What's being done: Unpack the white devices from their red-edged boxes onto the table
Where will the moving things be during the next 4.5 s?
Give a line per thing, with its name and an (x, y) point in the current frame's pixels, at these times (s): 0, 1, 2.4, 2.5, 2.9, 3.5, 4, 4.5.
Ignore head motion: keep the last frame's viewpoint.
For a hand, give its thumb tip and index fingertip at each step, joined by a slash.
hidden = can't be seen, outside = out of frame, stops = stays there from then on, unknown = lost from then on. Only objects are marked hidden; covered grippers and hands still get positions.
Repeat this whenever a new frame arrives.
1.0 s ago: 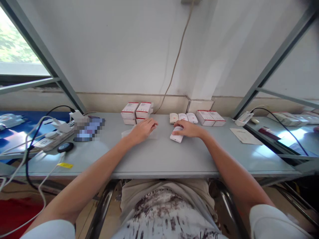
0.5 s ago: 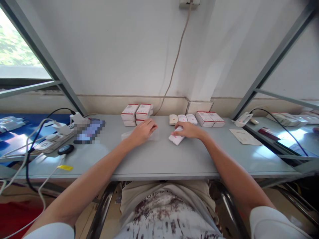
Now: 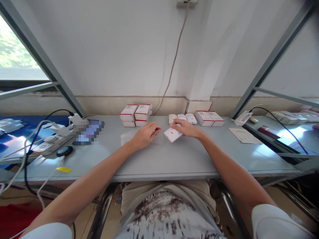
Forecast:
white device: (174, 133) (166, 126) (163, 129) (163, 128) (163, 126) (158, 132) (156, 137) (161, 132)
translucent plastic bag: (152, 139) (155, 133) (159, 133) (159, 132) (157, 135) (155, 138) (156, 140) (162, 131)
left hand: (160, 130)/(160, 132) (159, 127)/(159, 128) (166, 136)/(164, 123) (166, 134)/(164, 122) (162, 121)/(166, 127) (159, 118)/(167, 128) (159, 120)/(167, 130) (161, 122)/(169, 135)
right hand: (169, 125)/(174, 129) (169, 121)/(170, 123) (166, 122)/(168, 123) (167, 120)/(168, 122) (170, 119)/(170, 118) (162, 128)/(165, 127) (163, 125)/(167, 132) (171, 116)/(168, 121)

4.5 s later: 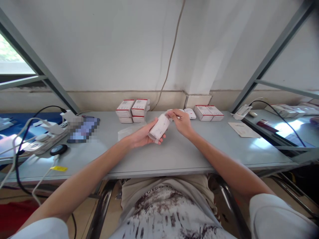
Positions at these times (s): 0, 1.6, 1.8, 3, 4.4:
white device: (159, 127) (153, 116) (154, 116) (163, 123) (168, 115)
translucent plastic bag: (160, 127) (155, 111) (157, 111) (165, 120) (170, 113)
left hand: (159, 117)/(168, 130) (157, 118)/(153, 112) (159, 123)/(152, 108) (164, 130)/(162, 115) (160, 123)/(156, 113)
right hand: (169, 111)/(166, 116) (177, 107)/(174, 112) (166, 117)/(166, 119) (168, 110)/(170, 123) (176, 104)/(176, 112)

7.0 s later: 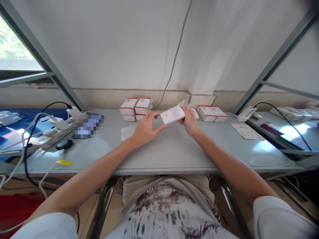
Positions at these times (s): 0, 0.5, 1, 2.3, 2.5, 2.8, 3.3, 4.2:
red-edged white box: (144, 104) (144, 104) (144, 104) (144, 104) (144, 104) (144, 104) (143, 105) (154, 105)
left hand: (165, 125)/(160, 116) (166, 126)/(160, 116) (166, 125)/(160, 117) (164, 124)/(158, 122) (161, 120)/(157, 121) (150, 113)/(148, 105) (149, 115)/(146, 107) (153, 118)/(147, 107)

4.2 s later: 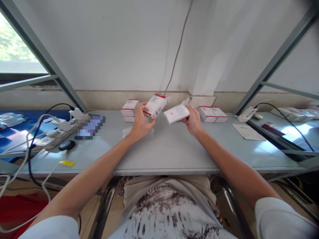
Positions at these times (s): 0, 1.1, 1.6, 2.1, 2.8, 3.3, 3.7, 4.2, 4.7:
red-edged white box: (155, 106) (159, 117) (165, 118) (163, 118) (167, 128) (166, 129) (160, 119) (168, 110) (219, 107)
left hand: (154, 119)/(148, 108) (152, 124)/(157, 109) (162, 127)/(162, 112) (166, 121)/(157, 114) (166, 121)/(163, 113) (166, 123)/(164, 112) (156, 114)/(150, 108) (161, 117)/(156, 106) (153, 123)/(149, 127)
right hand: (185, 102)/(186, 111) (189, 101)/(188, 110) (180, 107)/(178, 106) (175, 111)/(176, 111) (176, 109)/(175, 117) (174, 113)/(170, 116) (161, 135)/(163, 108) (171, 120)/(167, 106) (217, 109)/(221, 104)

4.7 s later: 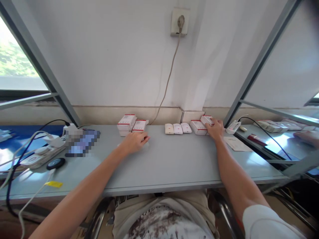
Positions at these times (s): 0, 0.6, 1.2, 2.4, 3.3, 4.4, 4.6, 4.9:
white device: (186, 127) (186, 127) (186, 127) (186, 130) (187, 136) (172, 141) (170, 137) (171, 141)
translucent plastic bag: hidden hidden (140, 145) (146, 139) (145, 142) (146, 146) stops
left hand: (148, 137)/(144, 141) (146, 140)/(141, 142) (142, 143)/(140, 145) (153, 137)/(152, 140) (152, 136)/(153, 137) (155, 140)/(154, 142) stops
right hand: (206, 123)/(210, 118) (205, 124)/(208, 118) (192, 120)/(194, 115) (184, 128)/(186, 126) (181, 132)/(186, 128) (167, 130)/(171, 136) (169, 127)/(171, 134) (167, 131)/(170, 137)

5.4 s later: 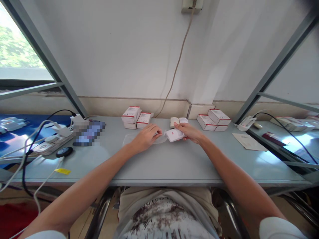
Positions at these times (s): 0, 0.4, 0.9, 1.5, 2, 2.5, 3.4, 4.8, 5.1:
white device: (175, 135) (177, 131) (176, 133) (171, 130) (168, 127) (165, 126) (154, 131) (155, 139) (159, 133)
translucent plastic bag: (153, 140) (154, 139) (154, 137) (158, 137) (161, 132) (162, 130) (151, 137) (156, 138) (161, 130)
left hand: (161, 133)/(160, 136) (161, 133)/(160, 136) (161, 131)/(159, 133) (162, 132)/(160, 133) (165, 136)/(162, 129) (165, 131)/(161, 122) (154, 120)/(162, 127) (154, 119)/(166, 130) (157, 124)/(166, 130)
right hand: (172, 123)/(177, 131) (175, 121)/(175, 128) (174, 123)/(175, 129) (172, 125)/(174, 126) (171, 123)/(172, 122) (170, 118)/(171, 120) (161, 127)/(163, 127) (169, 120)/(170, 123) (175, 117)/(176, 120)

